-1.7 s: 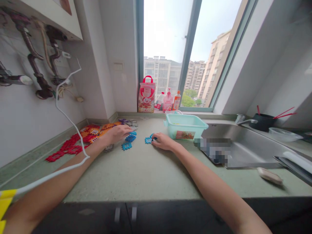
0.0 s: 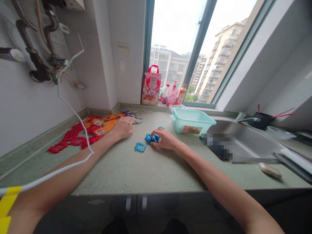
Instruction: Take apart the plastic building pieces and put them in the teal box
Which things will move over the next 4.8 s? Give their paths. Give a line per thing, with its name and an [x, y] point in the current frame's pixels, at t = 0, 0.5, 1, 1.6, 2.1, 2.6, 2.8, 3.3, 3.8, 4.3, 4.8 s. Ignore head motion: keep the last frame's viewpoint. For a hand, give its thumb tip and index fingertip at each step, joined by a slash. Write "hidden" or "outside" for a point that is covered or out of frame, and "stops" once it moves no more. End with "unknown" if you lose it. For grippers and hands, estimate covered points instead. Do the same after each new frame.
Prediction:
light blue square building piece: [140, 148] [140, 148] [140, 148] [140, 148] [140, 148] [140, 148] [140, 148] [140, 148] [148, 146] [153, 143] [158, 147]
bunch of blue building pieces: [153, 138] [156, 131] [185, 117] hidden hidden hidden hidden hidden hidden hidden hidden
blue window building piece: [161, 129] [161, 129] [161, 129] [157, 134] [161, 129] [161, 130] [168, 116] hidden hidden hidden hidden
blue square building piece: hidden hidden hidden [133, 134] [132, 134] [131, 135] [130, 134] [138, 141] [138, 143] hidden hidden
left hand: [133, 128]/[137, 122] [133, 129]/[132, 129] [140, 133]/[136, 135] [136, 137]/[140, 135] [136, 138]/[139, 130] [133, 139]/[131, 133] [132, 139]/[129, 134] [139, 149]/[140, 141] [140, 150]/[143, 142] [146, 136]/[150, 125] [145, 126]/[145, 125]
right hand: [152, 144]/[151, 138] [158, 135]/[155, 130] [188, 114]/[189, 111] [155, 139]/[156, 134] [159, 131]/[160, 129] [160, 131]/[159, 128] [169, 120]/[168, 116] [184, 115]/[183, 111] [152, 140]/[150, 137] [148, 146]/[147, 142] [150, 146]/[148, 141]

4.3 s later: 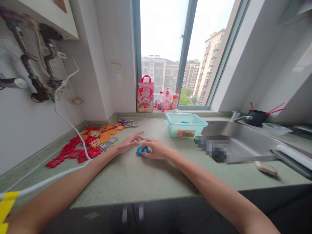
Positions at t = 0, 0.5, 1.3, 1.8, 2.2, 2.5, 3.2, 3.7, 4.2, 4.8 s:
light blue square building piece: [142, 150] [144, 150] [180, 118] hidden hidden hidden hidden hidden hidden hidden
grey window building piece: hidden hidden hidden hidden hidden hidden hidden hidden [118, 153] [128, 157]
left hand: [140, 144]/[144, 133] [139, 134]/[140, 133] [138, 133]/[134, 130] [138, 131]/[132, 129] [138, 130]/[133, 128] [142, 133]/[136, 129] [142, 139]/[142, 134] [126, 138]/[123, 138] [121, 146]/[120, 146] [132, 131]/[131, 133]
right hand: [143, 154]/[142, 149] [145, 154]/[143, 149] [178, 119]/[179, 117] [170, 123]/[167, 119] [166, 124]/[161, 119] [160, 130]/[154, 127] [146, 145]/[144, 133] [146, 140]/[144, 134] [147, 141]/[144, 135] [144, 143]/[141, 136]

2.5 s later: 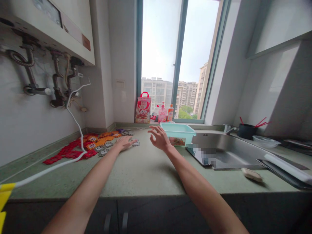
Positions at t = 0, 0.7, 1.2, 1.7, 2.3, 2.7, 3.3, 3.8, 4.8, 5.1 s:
grey window building piece: hidden hidden hidden [111, 155] [120, 159] stops
left hand: [137, 140]/[132, 137] [136, 145]/[137, 140] [122, 143]/[119, 143] [116, 151]/[114, 151] [128, 137]/[126, 139] [107, 135]/[101, 132] [106, 132]/[99, 131] [105, 132]/[97, 131] stops
right hand: [152, 136]/[147, 133] [139, 151]/[138, 140] [140, 146]/[138, 141] [141, 147]/[138, 142] [137, 148]/[136, 143] stops

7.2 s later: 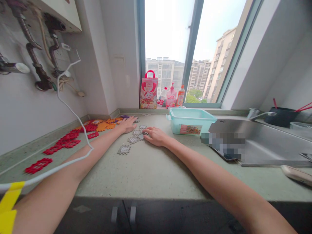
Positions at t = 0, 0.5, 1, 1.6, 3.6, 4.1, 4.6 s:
left hand: [137, 125]/[136, 118] [139, 122]/[139, 117] [131, 124]/[134, 118] [139, 118]/[138, 114] unknown
right hand: [144, 136]/[142, 132] [144, 136]/[142, 131] [146, 133]/[145, 128] [145, 134]/[144, 127] [225, 142]/[223, 137] [228, 145]/[218, 141] [232, 150]/[224, 138]

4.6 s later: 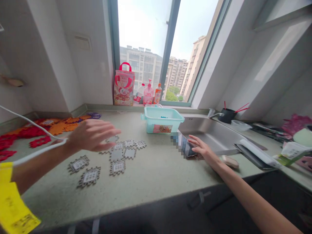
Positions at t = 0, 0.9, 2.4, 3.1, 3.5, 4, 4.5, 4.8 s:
stack of grey building pieces: [140, 145] [140, 145] hidden [135, 137] [130, 141] [128, 138] [129, 146] [133, 138]
stack of grey building pieces: [108, 131] [108, 131] hidden hidden [104, 133] [99, 143] [102, 137] [112, 142]
right hand: [192, 148]/[188, 137] [193, 143]/[189, 136] [120, 148]/[118, 139] [132, 142]/[131, 136] [128, 145]/[123, 142] [127, 145]/[127, 140] [128, 152]/[125, 147] [131, 144]/[130, 138]

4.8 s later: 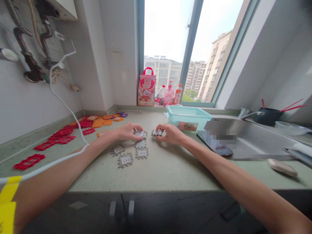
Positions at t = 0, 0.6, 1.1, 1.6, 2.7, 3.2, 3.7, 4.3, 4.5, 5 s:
stack of grey building pieces: [158, 133] [153, 136] [156, 135] [160, 127] [153, 133] [155, 130] [154, 132] [156, 129] [160, 120] [189, 108]
stack of grey building pieces: [140, 135] [139, 130] [135, 129] [136, 131] [140, 134] [141, 136] [139, 126] [142, 129] stops
left hand: [142, 139]/[143, 133] [143, 133]/[136, 129] [139, 130]/[131, 128] [140, 135]/[136, 130] [141, 141]/[142, 134] [140, 143]/[141, 136] [140, 131]/[139, 125] [146, 134]/[146, 128] stops
right hand: [158, 137]/[157, 132] [151, 140]/[152, 136] [155, 140]/[156, 135] [157, 133]/[157, 127] [152, 137]/[151, 132] [154, 135]/[153, 130] [153, 137]/[153, 131] [154, 135]/[152, 128] [160, 124]/[159, 118] [186, 111]/[189, 106]

